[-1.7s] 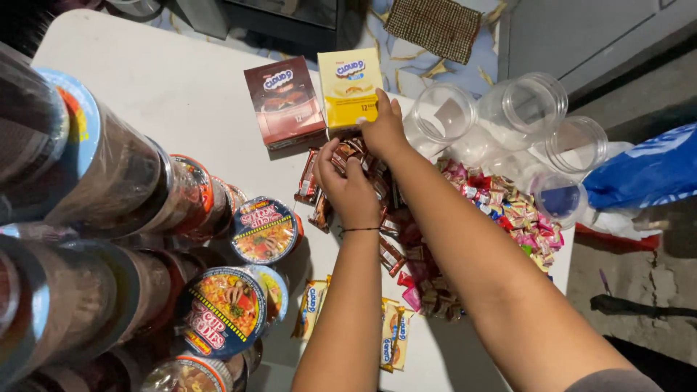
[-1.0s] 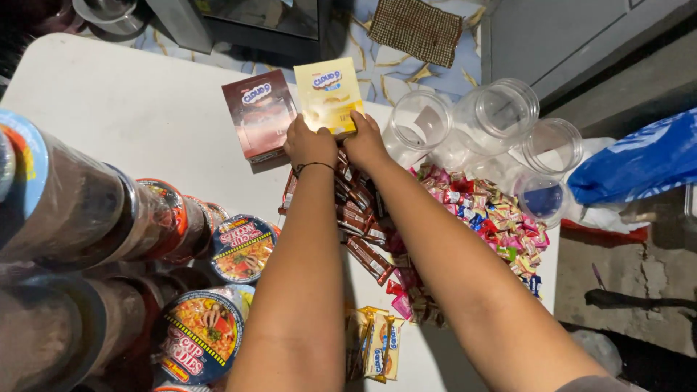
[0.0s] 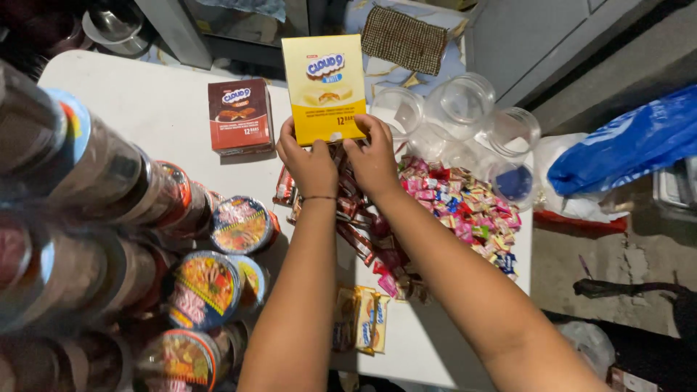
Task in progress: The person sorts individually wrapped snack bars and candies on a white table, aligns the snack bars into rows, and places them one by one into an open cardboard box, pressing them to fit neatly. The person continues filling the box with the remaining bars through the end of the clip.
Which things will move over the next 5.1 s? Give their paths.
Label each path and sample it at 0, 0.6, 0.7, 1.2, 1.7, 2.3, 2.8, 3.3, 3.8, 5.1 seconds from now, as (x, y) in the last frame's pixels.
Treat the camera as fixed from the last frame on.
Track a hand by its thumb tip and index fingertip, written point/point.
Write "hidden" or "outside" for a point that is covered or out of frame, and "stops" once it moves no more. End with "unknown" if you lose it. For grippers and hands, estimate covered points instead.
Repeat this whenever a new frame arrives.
yellow Cloud 9 cardboard box: (326, 89) (439, 298) (444, 308) (442, 327) (434, 332) (440, 333) (444, 339) (448, 324) (449, 312) (442, 293)
left hand: (316, 143)/(292, 119) (411, 350)/(404, 317) (415, 360)/(409, 329) (420, 374)/(410, 337) (411, 379)/(399, 340) (409, 376)/(400, 337) (406, 374)/(401, 346) (406, 381)/(400, 349) (441, 330)/(436, 301) (379, 327)/(370, 304)
right hand: (348, 143)/(358, 119) (470, 357)/(471, 328) (473, 370)/(473, 342) (467, 381)/(470, 359) (461, 380)/(468, 365) outside/(440, 373) (458, 381)/(455, 369) (480, 267)/(487, 258) (458, 324)/(480, 297) (414, 317)/(411, 304)

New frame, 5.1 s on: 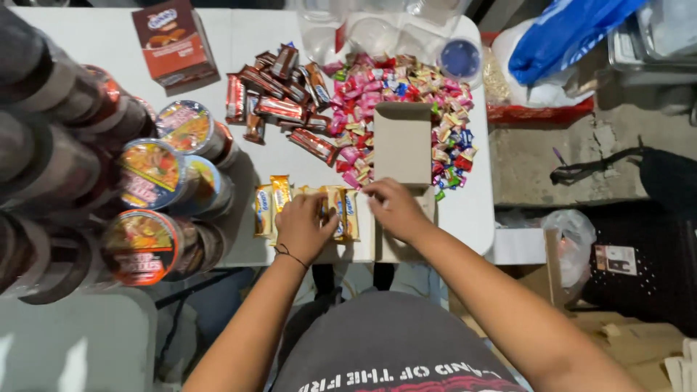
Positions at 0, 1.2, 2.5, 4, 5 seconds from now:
cream-yellow wrapped snack bar: (337, 212) (339, 203) (408, 204) (401, 191) (395, 189)
left hand: (336, 215)/(324, 196) (316, 209)/(314, 198) (390, 215)/(386, 194) (382, 197)/(377, 181) (369, 189)/(369, 185)
right hand: (368, 202)/(365, 191) (364, 197)/(357, 187) (426, 218)/(432, 196) (419, 201)/(420, 194) (417, 197)/(407, 190)

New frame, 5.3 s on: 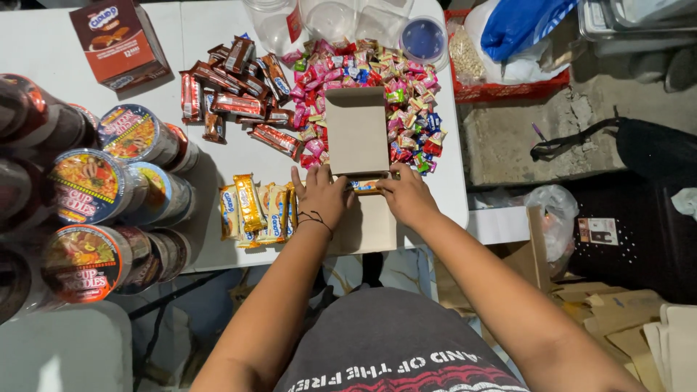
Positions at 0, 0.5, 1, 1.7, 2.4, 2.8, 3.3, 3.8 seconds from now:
cream-yellow wrapped snack bar: (278, 213) (271, 217) (265, 219) (266, 221) (269, 219) (278, 218) (337, 211) (378, 207)
left hand: (350, 196)/(342, 184) (276, 212)/(259, 195) (274, 255)/(245, 239) (267, 253)/(249, 236) (256, 246)/(244, 229) (261, 240)/(252, 222) (314, 229)/(310, 209) (357, 225)/(354, 207)
right hand: (384, 193)/(377, 185) (331, 190)/(323, 179) (290, 206)/(264, 193) (285, 212)/(261, 194) (294, 217)/(281, 199) (303, 218)/(291, 201) (362, 217)/(358, 200) (402, 217)/(401, 197)

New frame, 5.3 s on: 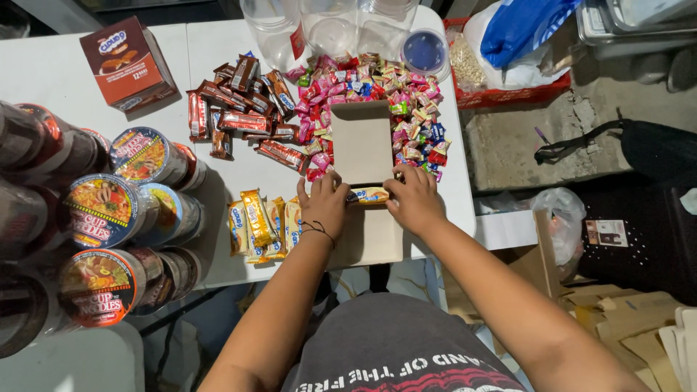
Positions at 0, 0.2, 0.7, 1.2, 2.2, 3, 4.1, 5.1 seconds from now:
gold-backed yellow snack bar: (257, 218) (257, 218) (257, 218) (257, 218) (255, 213) (272, 230) (279, 230) (383, 208)
left hand: (344, 199)/(344, 189) (350, 204)/(345, 190) (347, 210)/(338, 193) (308, 213)/(297, 198) (246, 242)/(235, 231) (249, 261)/(245, 254) (257, 262)/(242, 244) (365, 226)/(361, 208)
right hand: (388, 204)/(388, 189) (388, 204)/(391, 197) (385, 198)/(390, 183) (366, 194)/(366, 183) (269, 220)/(257, 206) (272, 226)/(259, 211) (291, 230)/(279, 216) (403, 219)/(401, 200)

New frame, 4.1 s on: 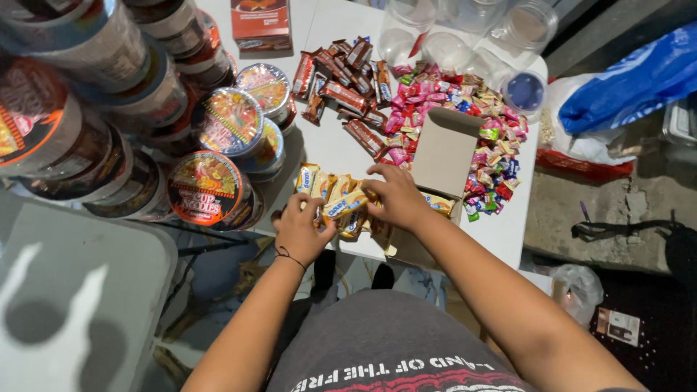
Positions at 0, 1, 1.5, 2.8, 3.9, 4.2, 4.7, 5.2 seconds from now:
gold-backed yellow snack bar: (346, 204) (470, 216) (463, 216) (465, 219) (469, 218) (476, 220) stops
left hand: (329, 224)/(321, 203) (442, 225)/(443, 207) (432, 226)/(434, 208) (430, 226)/(430, 217) (431, 223)/(437, 200) (417, 217)/(420, 192) (353, 218)/(337, 198) (339, 230)/(323, 215)
right hand: (370, 206)/(365, 189) (473, 232)/(478, 214) (467, 230)/(471, 214) (463, 237)/(464, 237) (463, 230)/(471, 209) (452, 222)/(462, 202) (380, 203)/(377, 181) (348, 189)/(347, 171)

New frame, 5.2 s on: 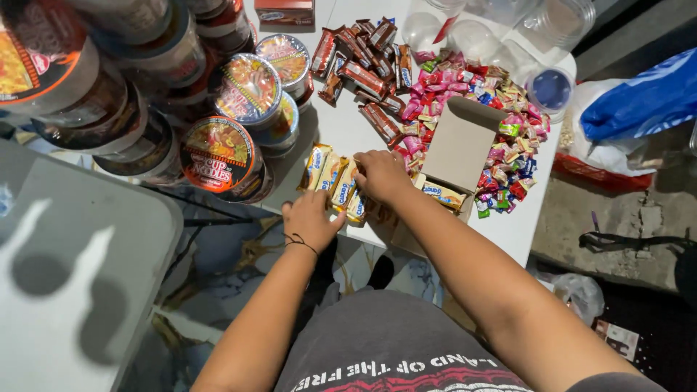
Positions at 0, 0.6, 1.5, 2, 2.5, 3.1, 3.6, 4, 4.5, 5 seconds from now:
cream-yellow wrapped snack bar: (344, 187) (344, 185) (397, 188) (445, 209) (442, 209) (443, 211) (440, 212) (441, 213) (438, 212) (433, 211)
left hand: (343, 216)/(328, 199) (340, 203)/(334, 208) (382, 185)/(378, 177) (439, 197)/(436, 196) (440, 196)/(433, 196) (439, 205)/(435, 200) (433, 199)/(430, 197) (447, 219)/(444, 199) (436, 214)/(437, 202) (436, 206)/(426, 193)
right hand: (355, 175)/(356, 158) (351, 176)/(351, 161) (434, 187)/(431, 182) (481, 214)/(482, 206) (478, 214)/(477, 210) (481, 218)/(483, 214) (476, 215)/(477, 208) (463, 226)/(471, 213) (463, 227)/(469, 212) (459, 222)/(465, 204)

